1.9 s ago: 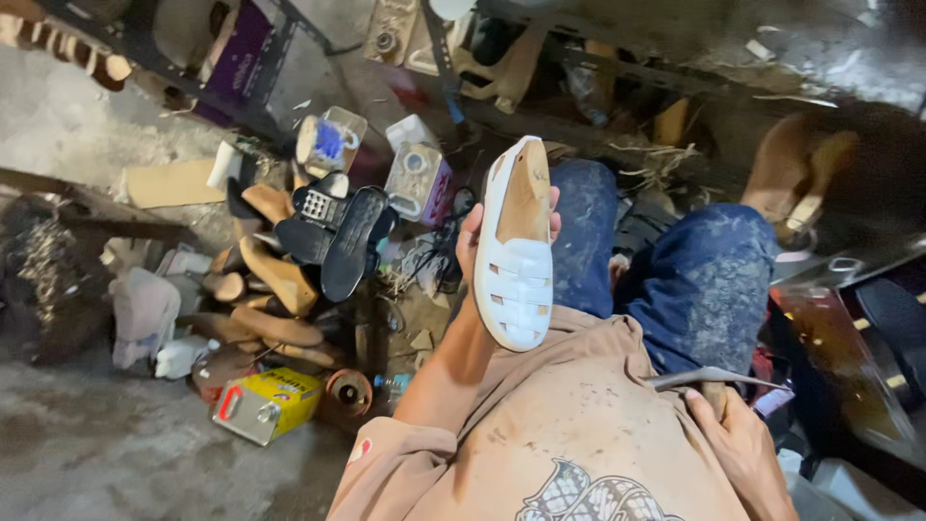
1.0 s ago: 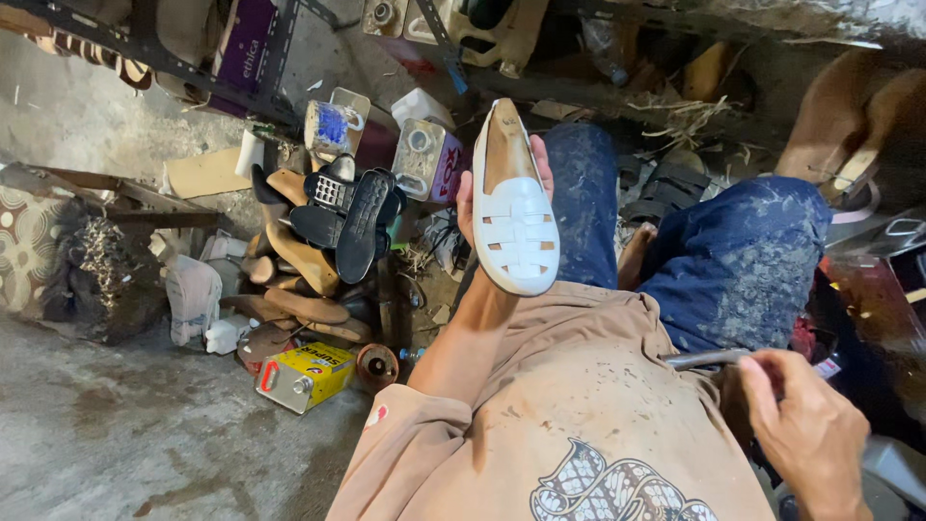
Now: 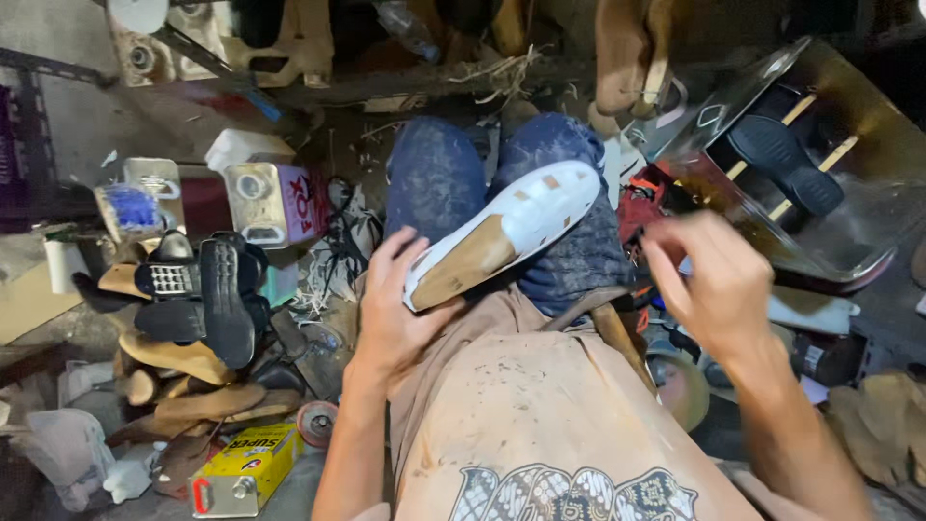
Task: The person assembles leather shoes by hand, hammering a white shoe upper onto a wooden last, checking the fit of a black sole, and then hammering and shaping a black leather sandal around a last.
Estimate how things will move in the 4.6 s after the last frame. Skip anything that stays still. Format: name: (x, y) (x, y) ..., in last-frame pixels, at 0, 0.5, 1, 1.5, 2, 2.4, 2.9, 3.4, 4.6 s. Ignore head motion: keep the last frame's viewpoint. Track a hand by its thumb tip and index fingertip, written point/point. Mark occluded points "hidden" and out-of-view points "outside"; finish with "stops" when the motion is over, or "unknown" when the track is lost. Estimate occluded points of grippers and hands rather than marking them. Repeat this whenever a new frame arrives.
white shoe on wooden last: (502, 234) (510, 231) (523, 249) (535, 253) (533, 253) (534, 254) (537, 252) (535, 250) (523, 237)
hammer with wooden handle: (615, 330) (647, 320) (653, 244) (587, 239) (592, 246) (592, 243) (599, 251) (605, 249) (725, 245)
left hand: (464, 309)/(427, 248) (525, 251)/(517, 155) (536, 217)/(511, 153) (544, 220)/(523, 156) (540, 216)/(521, 151) (541, 221)/(522, 157) (541, 223)/(522, 157) (537, 221)/(518, 154) (504, 277)/(493, 211)
right hand: (650, 245)/(654, 249) (626, 332)/(644, 321) (617, 228)/(593, 259) (559, 235)/(578, 218) (562, 241)/(574, 230) (563, 234)/(567, 236) (568, 248)/(580, 242) (573, 240)/(577, 240) (697, 246)/(709, 229)

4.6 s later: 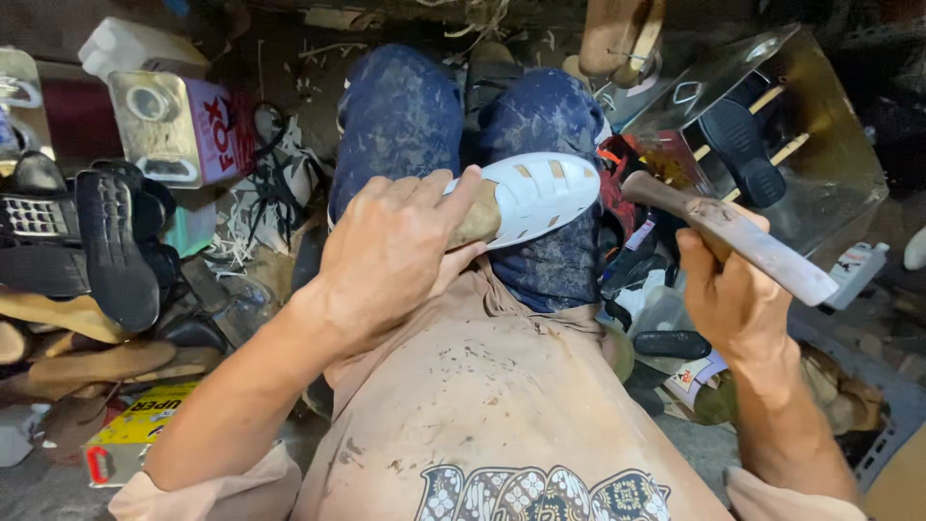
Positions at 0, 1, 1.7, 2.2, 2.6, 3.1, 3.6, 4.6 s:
white shoe on wooden last: (495, 207) (500, 202) (478, 208) (466, 214) (500, 249) (461, 251) stops
hammer with wooden handle: (719, 243) (703, 188) outside outside stops
black rubber sole: (742, 151) (742, 151) (742, 151) (742, 151) (742, 151) (742, 151) (746, 129) (765, 448)
left hand: (479, 258)/(474, 180) (478, 255)/(477, 179) (406, 276)/(366, 196) (400, 281)/(370, 210) (425, 287)/(403, 224) (325, 316)/(326, 231) (288, 224)/(253, 187) (563, 172)/(691, 148)
right hand: (688, 241)/(700, 222) (677, 188)/(674, 188) outside (600, 145)/(589, 134) (585, 264)/(595, 222) (751, 150)/(761, 142) (708, 192)/(761, 132) (713, 345)/(579, 351)

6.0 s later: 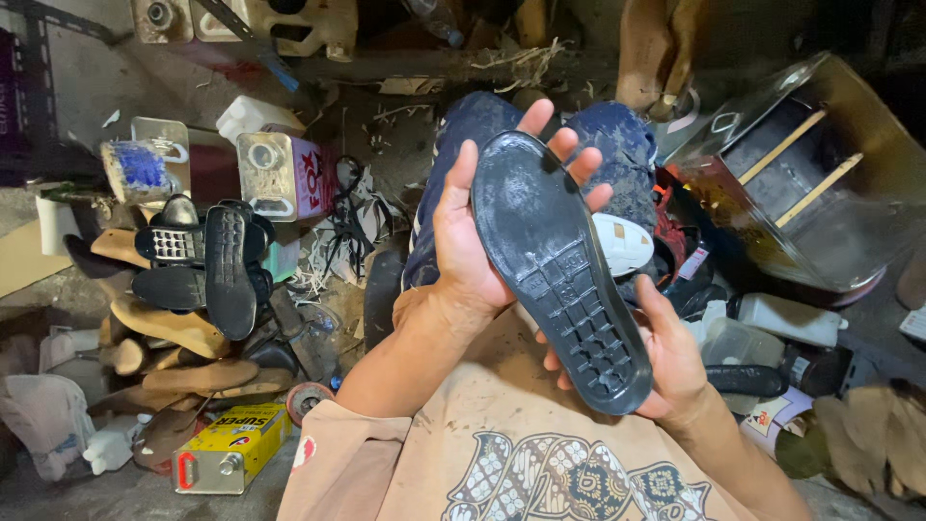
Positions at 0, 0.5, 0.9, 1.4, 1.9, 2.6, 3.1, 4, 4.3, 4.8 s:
white shoe on wooden last: (619, 243) (619, 243) (557, 248) (460, 177) hidden hidden hidden hidden hidden hidden
black rubber sole: (558, 272) (629, 148) outside outside stops
left hand: (472, 151)/(547, 116) (403, 176)/(448, 87) (503, 281)/(528, 214) (444, 249)/(432, 185) (27, 159)/outside unknown
right hand: (643, 286)/(554, 317) (628, 275)/(691, 166) outside (652, 129)/(682, 61) (707, 30)/outside unknown

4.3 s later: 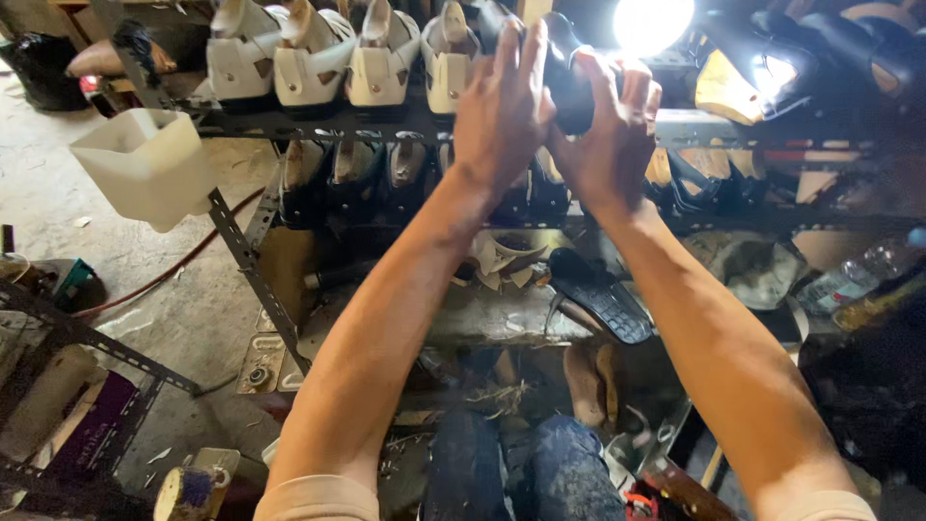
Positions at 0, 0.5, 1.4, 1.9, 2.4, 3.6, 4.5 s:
black rubber sole: (600, 295) (600, 295) (582, 284) (517, 402) outside outside (430, 471)
black leather sandal on wooden last: (570, 75) (694, 324) (540, 493) (464, 492) (475, 505) outside (512, 432)
left hand: (542, 99)/(534, 26) (538, 97)/(556, 47) (501, 492)/(475, 442) (468, 501)/(429, 450) (365, 509)/(410, 471) (368, 512)/(422, 463) (370, 453)/(417, 414)
right hand: (552, 106)/(582, 62) (669, 410)/(763, 399) (595, 340)/(608, 302) unknown

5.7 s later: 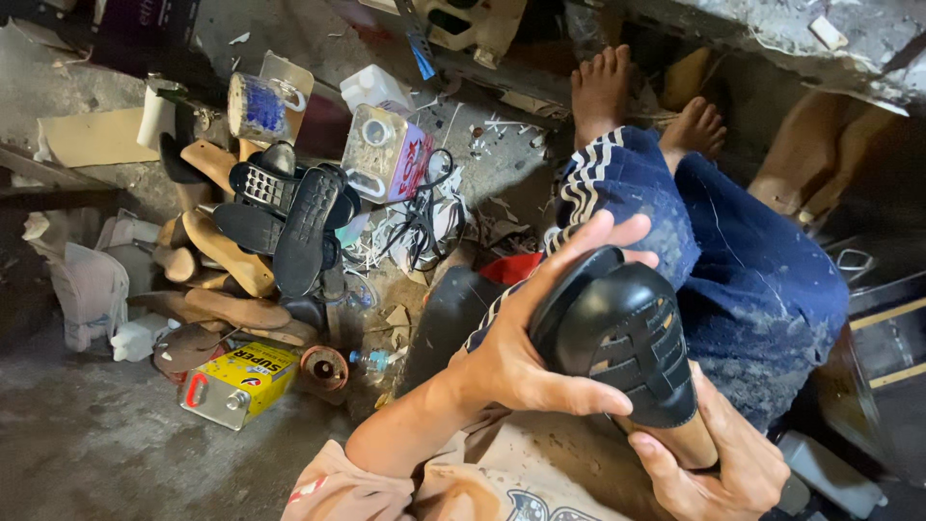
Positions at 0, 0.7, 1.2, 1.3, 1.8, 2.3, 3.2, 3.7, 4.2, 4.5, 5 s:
black rubber sole: (567, 289) (560, 291) (558, 286) (558, 286) (562, 280) (566, 284) outside outside (714, 471) (735, 356) (540, 273)
black leather sandal on wooden last: (637, 359) (580, 329) (596, 310) (596, 308) (591, 289) (588, 299) hidden hidden hidden hidden outside
left hand: (619, 416)/(604, 227) (610, 403)/(616, 231) (612, 393)/(616, 226) (610, 395)/(616, 226) (613, 382)/(618, 222) (623, 378)/(609, 231) outside/(803, 484) outside/(918, 508) (722, 508)/(757, 373) outside/(703, 324) (423, 286)/(442, 253)
right hand: (646, 429)/(698, 381) (646, 430)/(669, 363) (642, 430)/(666, 362) (641, 430)/(666, 360) (645, 418)/(667, 362) (652, 427)/(678, 356) (778, 293)/(713, 296) outside outside/(725, 432) (783, 438)/(767, 357) (794, 499)/(784, 437)

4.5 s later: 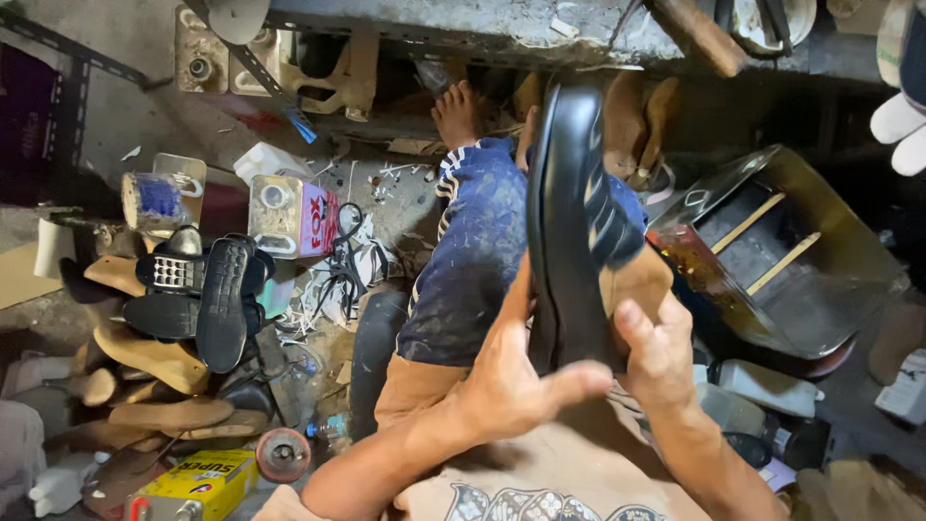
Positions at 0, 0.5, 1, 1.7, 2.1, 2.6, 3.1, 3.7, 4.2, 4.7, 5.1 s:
black rubber sole: (544, 246) (417, 252) (483, 240) (507, 285) (417, 259) (382, 246) (388, 247) (391, 241) (394, 243) (407, 245) (399, 247)
black leather sandal on wooden last: (596, 239) (638, 347) (679, 316) (693, 290) (645, 279) (489, 295) (488, 292) (494, 290) stops
left hand: (593, 360)/(528, 238) (319, 290)/(327, 255) (476, 329)/(440, 246) (513, 257)/(508, 216) (343, 223)/(426, 179) (417, 325)/(387, 188) (450, 312)/(405, 190) (451, 306)/(408, 184) (455, 307)/(415, 183) (467, 309)/(429, 189) (451, 290)/(417, 199)
right hand: (626, 313)/(612, 268) (678, 377)/(662, 335) (676, 273)/(675, 236) (692, 288)/(656, 291) (697, 335)/(612, 317) (533, 372)/(559, 310) (534, 372)/(563, 307) (551, 378)/(556, 303) (558, 378)/(560, 303) (551, 369)/(558, 302) (554, 370)/(558, 301)

